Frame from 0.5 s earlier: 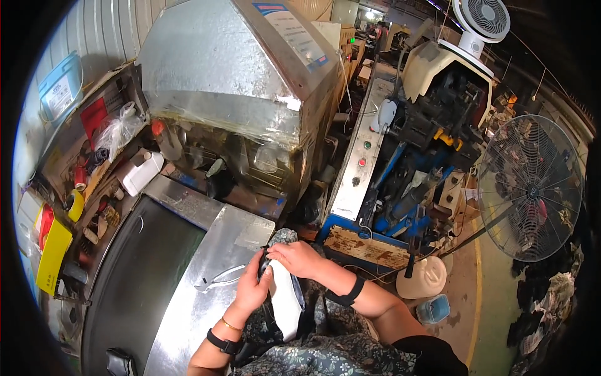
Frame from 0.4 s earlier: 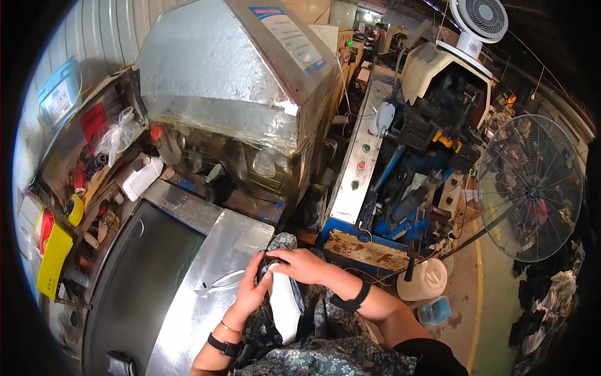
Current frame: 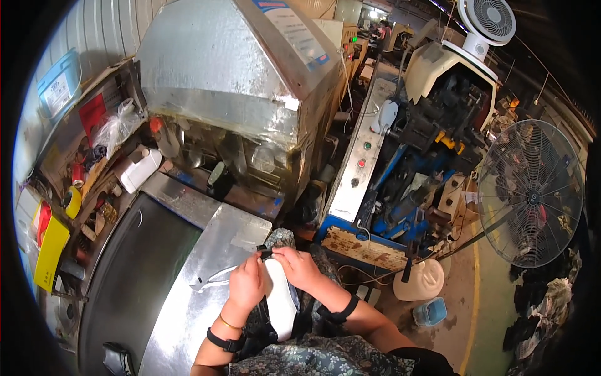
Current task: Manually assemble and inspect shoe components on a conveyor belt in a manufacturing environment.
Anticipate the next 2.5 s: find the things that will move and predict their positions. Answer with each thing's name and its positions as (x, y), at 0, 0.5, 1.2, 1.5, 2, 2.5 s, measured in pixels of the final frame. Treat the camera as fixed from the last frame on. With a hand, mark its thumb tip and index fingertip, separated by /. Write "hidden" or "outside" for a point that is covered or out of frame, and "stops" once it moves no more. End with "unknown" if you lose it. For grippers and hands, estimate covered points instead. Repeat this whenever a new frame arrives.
left hand: (261, 265)/(259, 255) (273, 275)/(256, 247) (268, 274)/(255, 251) (273, 291)/(259, 267) (275, 285)/(261, 263) (269, 277)/(263, 258)
right hand: (275, 259)/(276, 252) (264, 269)/(258, 248) (300, 294)/(290, 283) (318, 314)/(304, 295) (283, 287)/(289, 279) (286, 299)/(288, 281)

